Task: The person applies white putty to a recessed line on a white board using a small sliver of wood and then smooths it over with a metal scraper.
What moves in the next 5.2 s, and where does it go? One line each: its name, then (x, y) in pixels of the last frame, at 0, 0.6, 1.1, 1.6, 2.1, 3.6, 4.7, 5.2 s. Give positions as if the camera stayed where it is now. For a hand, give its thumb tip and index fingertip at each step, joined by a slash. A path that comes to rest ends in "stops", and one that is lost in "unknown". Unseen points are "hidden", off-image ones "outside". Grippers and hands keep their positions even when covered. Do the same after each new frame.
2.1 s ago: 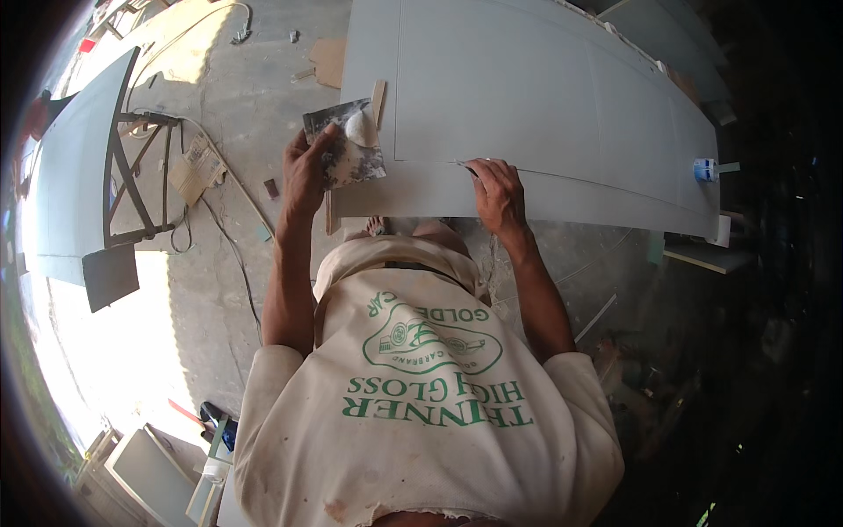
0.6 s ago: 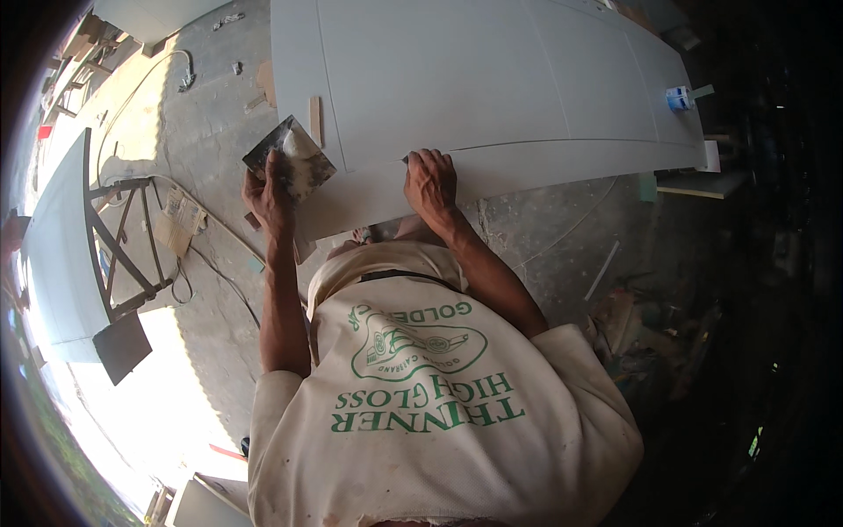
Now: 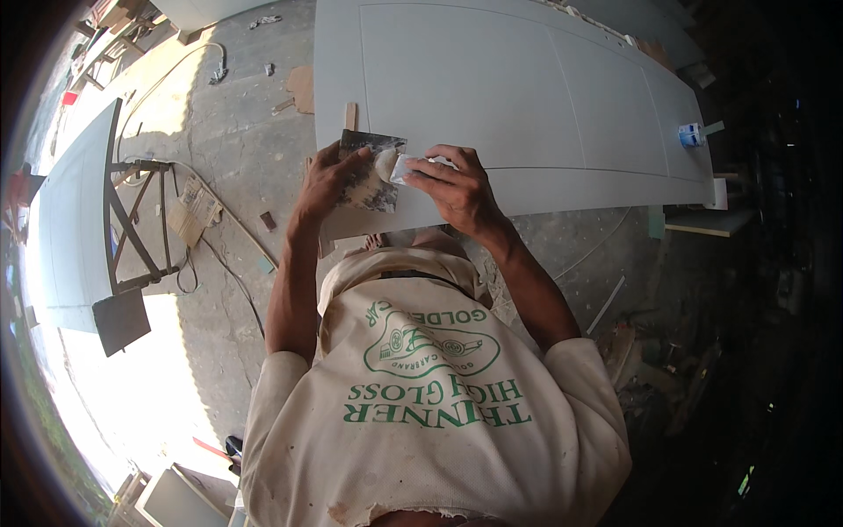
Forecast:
wide metal plate with white putty: (370, 171) (320, 152) (324, 154) (321, 156) (320, 159) (301, 162) (268, 175) (274, 172)
small metal scraper: (411, 169) (494, 167) (499, 174) (516, 173) (502, 171) (533, 172) (536, 172) (563, 179)
left hand: (366, 150)/(370, 153) (308, 142)/(309, 145) (312, 144)/(311, 144) (306, 149)/(308, 143) (305, 150)/(308, 147) (287, 151)/(285, 156) (255, 165)/(251, 165) (264, 160)/(261, 163)
right hand: (428, 182)/(409, 176) (500, 183)/(495, 169) (505, 187)/(501, 173) (521, 187)/(516, 175) (500, 178)/(500, 177) (534, 188)/(532, 175) (535, 178)/(537, 177) (569, 191)/(566, 178)

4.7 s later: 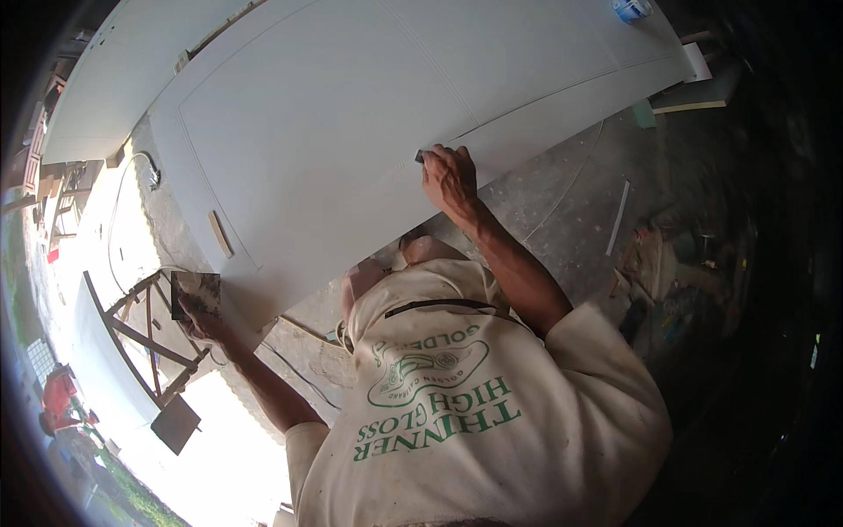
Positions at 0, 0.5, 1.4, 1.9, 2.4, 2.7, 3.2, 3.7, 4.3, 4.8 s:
wide metal plate with white putty: (196, 295) (197, 293) (356, 210) (342, 218) (329, 232) (329, 233) (327, 236) (347, 209) (426, 171) (410, 181)
small metal scraper: (424, 157) (460, 148) (406, 195) (464, 148) (485, 122) (496, 120) (517, 110) (443, 165) (474, 166) (511, 116)
left hand: (182, 297)/(183, 294) (183, 294)/(187, 290) (343, 189)/(353, 186) (328, 200)/(335, 197) (313, 220)/(319, 216) (314, 219)/(319, 218) (311, 225)/(317, 225) (333, 191)/(342, 189) (420, 147)/(423, 152) (397, 165)/(402, 165)
right hand: (426, 164)/(427, 162) (474, 159)/(462, 146) (433, 209)/(408, 212) (480, 162)/(466, 151) (497, 138)/(487, 128) (507, 137)/(497, 126) (516, 118)/(515, 110) (445, 170)/(439, 160) (493, 172)/(474, 167) (518, 128)/(510, 118)

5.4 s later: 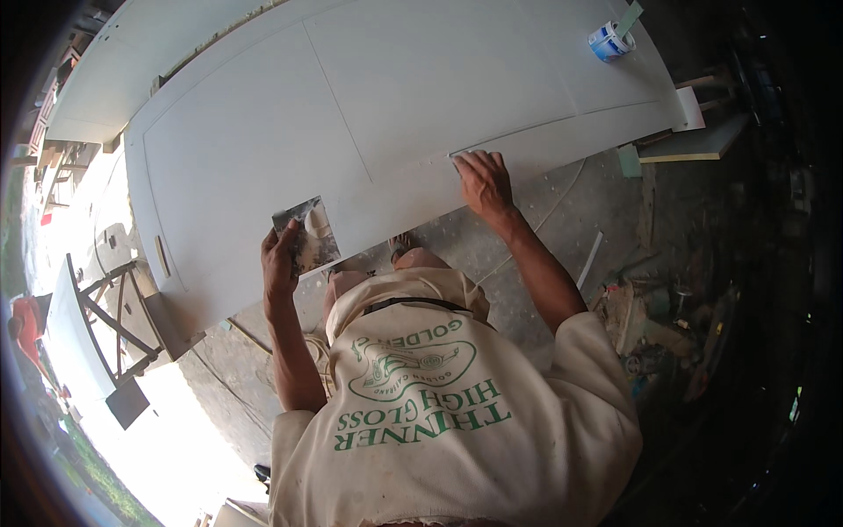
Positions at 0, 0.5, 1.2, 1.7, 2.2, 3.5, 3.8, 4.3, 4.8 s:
wide metal plate with white putty: (306, 236) (311, 228) (307, 236) (319, 228) (375, 197) (356, 212) (352, 211) stops
small metal scraper: (458, 155) (408, 184) (474, 147) (436, 162) (405, 193) (523, 133) (531, 128) (504, 135) (490, 152)
left hand: (292, 222)/(298, 221) (295, 215)/(303, 214) (291, 225)/(299, 225) (308, 213)/(316, 212) (369, 177)/(375, 179) (347, 194)/(351, 195) (343, 193)/(348, 194) (340, 196)/(345, 196) (336, 195)/(343, 196)
right hand: (466, 166)/(460, 154) (413, 193)/(410, 183) (483, 165)/(476, 154) (445, 170)/(443, 162) (425, 205)/(402, 202) (529, 149)/(519, 135) (537, 147)/(529, 135) (504, 139)/(505, 141) (498, 167)/(489, 155)

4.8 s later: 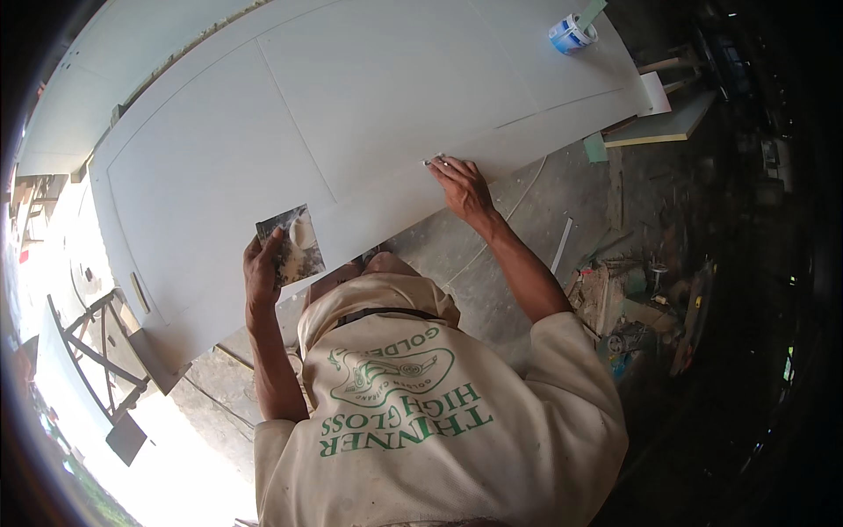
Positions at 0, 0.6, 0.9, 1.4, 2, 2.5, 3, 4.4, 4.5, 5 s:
wide metal plate with white putty: (290, 245) (310, 223) (373, 191) (406, 182) (403, 198) (401, 200) (396, 207) (259, 402) (266, 413) (299, 423)
small metal scraper: (433, 162) (385, 185) (403, 176) (488, 129) (502, 122) (519, 118) (513, 117) (288, 383) (275, 409) (269, 427)
left hand: (277, 231)/(285, 230) (298, 203)/(308, 204) (369, 169)/(373, 172) (395, 165)/(396, 167) (391, 184)/(393, 185) (388, 186)/(392, 188) (377, 197)/(381, 199) (253, 415)/(250, 404) (261, 423)/(258, 415) (290, 438)/(278, 429)
right hand: (444, 177)/(433, 166) (392, 201)/(382, 190) (422, 189)/(401, 186) (497, 145)/(490, 133) (510, 139)/(502, 127) (524, 135)/(517, 123) (512, 122)/(512, 126) (302, 379)/(285, 385) (286, 406)/(273, 408) (259, 423)/(263, 422)

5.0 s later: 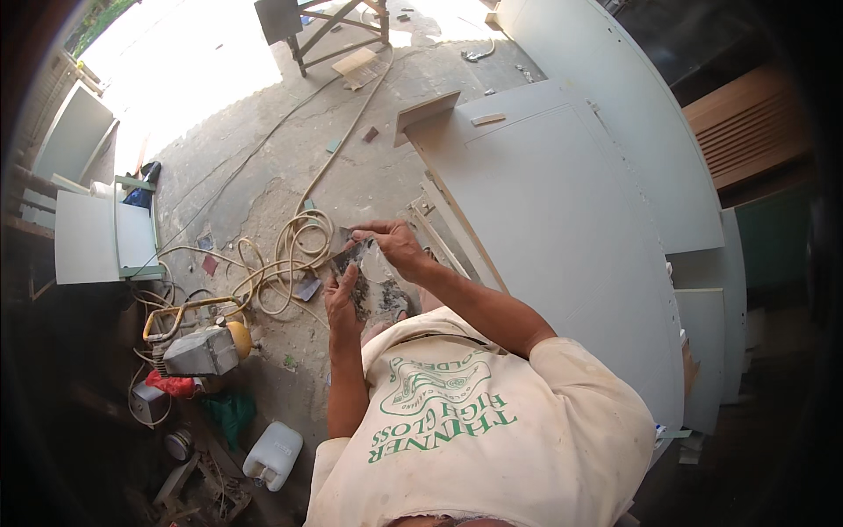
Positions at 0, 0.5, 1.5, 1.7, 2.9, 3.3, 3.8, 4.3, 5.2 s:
wide metal plate with white putty: (370, 281) (331, 269) (332, 252) (328, 252) (331, 251) (306, 272) (316, 265) (316, 284) (313, 305)
small flat sliver of wood: (489, 120) (482, 124) (453, 109) (442, 102) (426, 112) (439, 116) (474, 151) stops
left hand: (348, 266)/(351, 249) (316, 260)/(321, 252) (313, 242)/(319, 234) (308, 243)/(314, 233) (311, 247)/(316, 236) (289, 272)/(292, 259) (299, 260)/(305, 250) (298, 278)/(304, 268) (295, 301)/(302, 290)
right hand: (362, 228)/(354, 230) (490, 130)/(487, 118) (456, 113)/(457, 116) (440, 107)/(443, 119) (429, 124)/(423, 112) (445, 124)/(446, 125) (479, 157)/(481, 160) stops

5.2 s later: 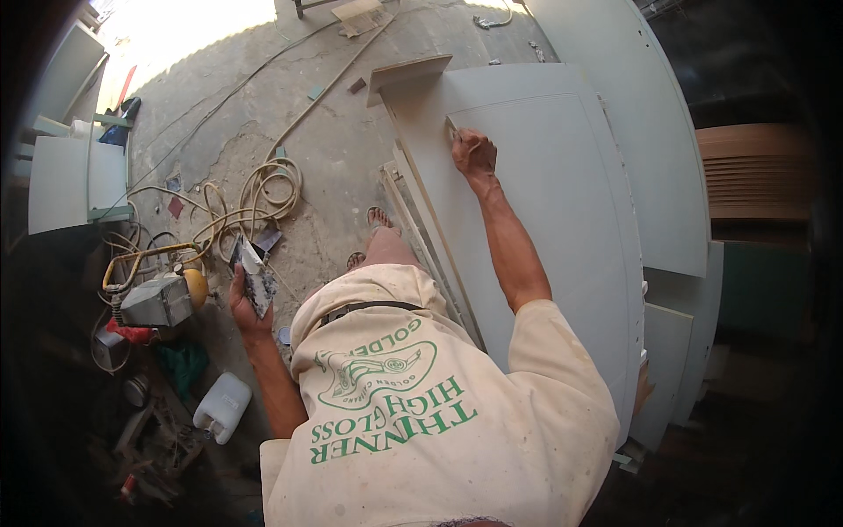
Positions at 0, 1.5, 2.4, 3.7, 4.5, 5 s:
wide metal plate with white putty: (253, 275) (406, 336) (400, 418) (494, 443) (488, 446) (494, 456)
small flat sliver of wood: (452, 129) (524, 360) (538, 424) (520, 446) (513, 456) (535, 436)
left hand: (235, 270)/(243, 258) (397, 326)/(405, 321) (392, 416)/(399, 405) (491, 439)/(494, 436) (481, 443)/(491, 439) (492, 452)/(499, 450)
right hand: (458, 135)/(461, 139) (527, 368)/(528, 366) (540, 430)/(541, 426) (527, 452)/(522, 445) (520, 459)/(520, 454) (537, 442)/(535, 435)

